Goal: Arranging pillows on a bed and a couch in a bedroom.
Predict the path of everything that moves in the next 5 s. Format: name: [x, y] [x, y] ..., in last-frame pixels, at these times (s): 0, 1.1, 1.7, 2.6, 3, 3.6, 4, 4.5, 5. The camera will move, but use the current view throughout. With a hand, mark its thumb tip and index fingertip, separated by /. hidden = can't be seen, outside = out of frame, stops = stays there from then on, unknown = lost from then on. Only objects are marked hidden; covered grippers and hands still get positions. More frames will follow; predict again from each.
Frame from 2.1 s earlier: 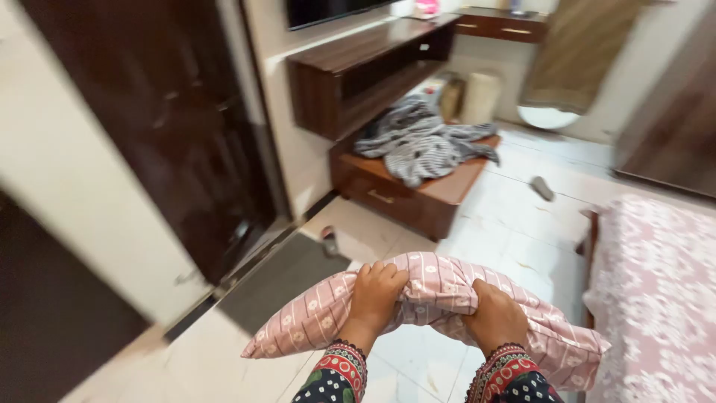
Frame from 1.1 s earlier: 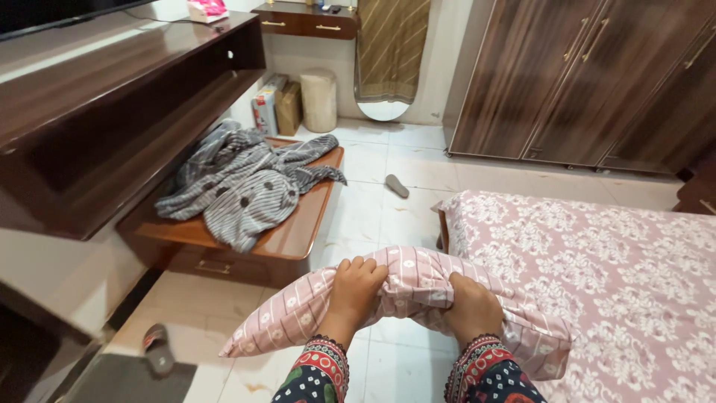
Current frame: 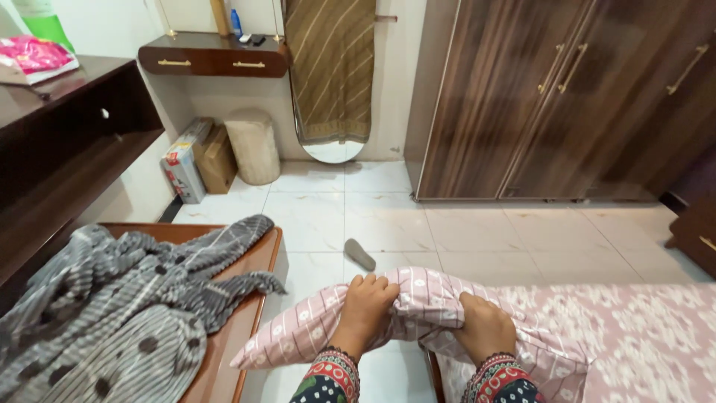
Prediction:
pink striped pillow: [421, 310] [458, 233] [479, 188] [536, 169] [554, 174] [653, 185] outside outside outside
left hand: [386, 303]/[391, 297] [426, 216]/[431, 211] [454, 176]/[461, 169] [515, 160]/[523, 152] [535, 166]/[542, 160] [626, 174]/[636, 168] [705, 191]/[715, 184] outside outside
right hand: [454, 324]/[462, 304] [481, 234]/[490, 223] [496, 188]/[503, 179] [548, 173]/[557, 167] [569, 175]/[575, 172] [677, 188]/[686, 185] outside outside outside

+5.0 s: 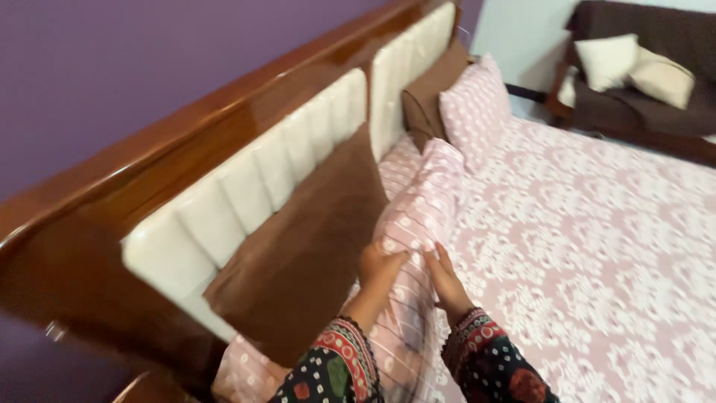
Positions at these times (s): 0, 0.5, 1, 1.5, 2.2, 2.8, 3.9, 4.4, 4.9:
pink striped pillow: [412, 266] [397, 248] [387, 256] [403, 242] [394, 237] [385, 241] [371, 266] stops
left hand: [408, 252]/[397, 241] [371, 256]/[358, 247] [376, 240]/[357, 235] [390, 226]/[376, 212] [374, 251]/[358, 242] [384, 262]/[385, 240] [414, 257]/[413, 228] [476, 317]/[476, 279] outside/[644, 361]
right hand: [428, 251]/[438, 244] [404, 272]/[409, 276] [404, 277]/[408, 279] [404, 272]/[409, 270] [397, 271]/[401, 269] [398, 264]/[406, 239] [444, 263]/[462, 235] [504, 322]/[539, 298] outside

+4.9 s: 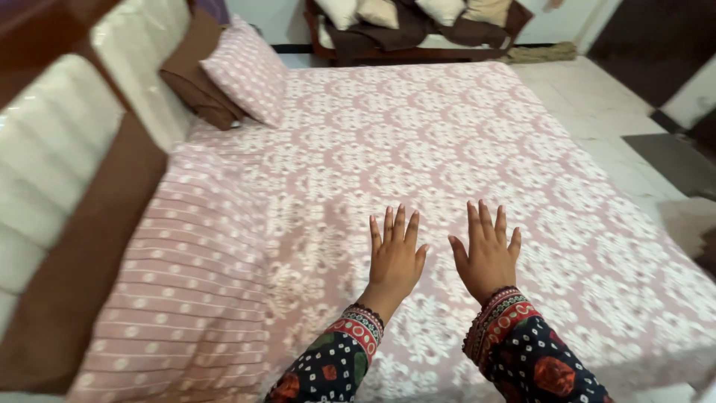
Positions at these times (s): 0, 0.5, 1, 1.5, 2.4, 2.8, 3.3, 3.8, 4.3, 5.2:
left hand: [427, 246]/[416, 212] [553, 250]/[549, 216] [618, 228]/[613, 198] [693, 218]/[687, 189] outside outside outside outside outside outside
right hand: [451, 237]/[472, 204] [572, 239]/[602, 206] [638, 224]/[671, 198] outside outside outside outside outside outside outside

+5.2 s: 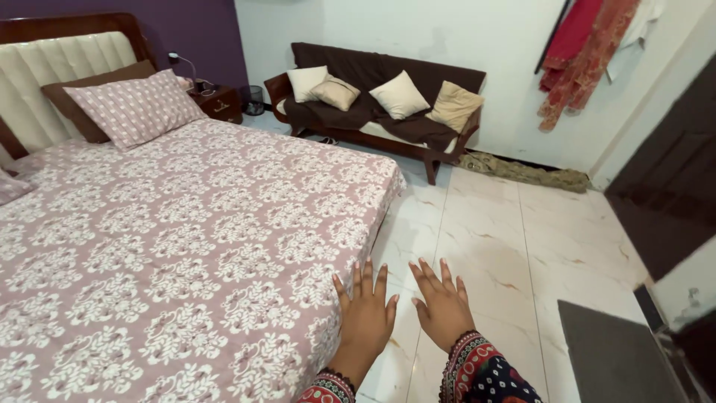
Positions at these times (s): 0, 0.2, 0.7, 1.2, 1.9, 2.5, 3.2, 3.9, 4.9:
left hand: [397, 297]/[383, 266] [409, 281]/[393, 252] [415, 213]/[401, 195] [446, 161]/[435, 147] [464, 115]/[454, 105] [470, 92]/[463, 82] [456, 71]/[448, 63] [423, 59]/[417, 53] [405, 56]/[398, 51]
right hand: [417, 300]/[412, 263] [418, 284]/[416, 243] [416, 217]/[418, 188] [446, 164]/[452, 146] [464, 118]/[464, 105] [471, 98]/[476, 87] [454, 78]/[453, 70] [426, 61]/[428, 53] [408, 60]/[407, 55]

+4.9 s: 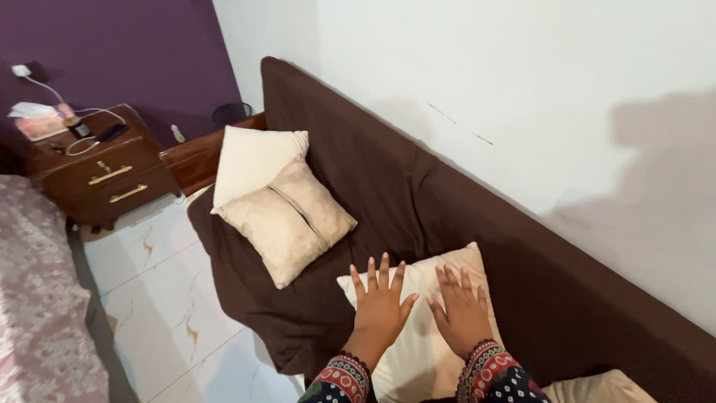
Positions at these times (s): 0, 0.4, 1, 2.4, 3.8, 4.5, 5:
cream square cushion: [423, 325] [423, 325] [423, 325] [392, 347] [119, 362] outside outside
left hand: [416, 294]/[401, 260] [419, 265]/[412, 236] [442, 285]/[445, 257] [430, 329]/[438, 294] [48, 319]/[36, 325] outside outside
right hand: [430, 300]/[440, 269] [436, 291]/[445, 263] [439, 302]/[455, 278] [418, 328]/[439, 275] [46, 337]/[70, 302] outside outside

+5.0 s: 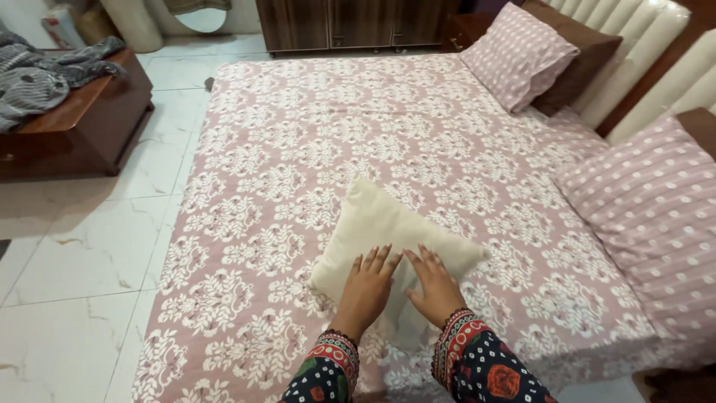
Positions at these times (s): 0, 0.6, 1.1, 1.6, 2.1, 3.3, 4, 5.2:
cream square cushion: [392, 255] [411, 300] [411, 300] [411, 300] hidden hidden hidden hidden
left hand: [388, 278]/[398, 251] [428, 295]/[434, 269] outside outside outside unknown
right hand: [407, 293]/[405, 247] [438, 305]/[454, 272] outside outside unknown

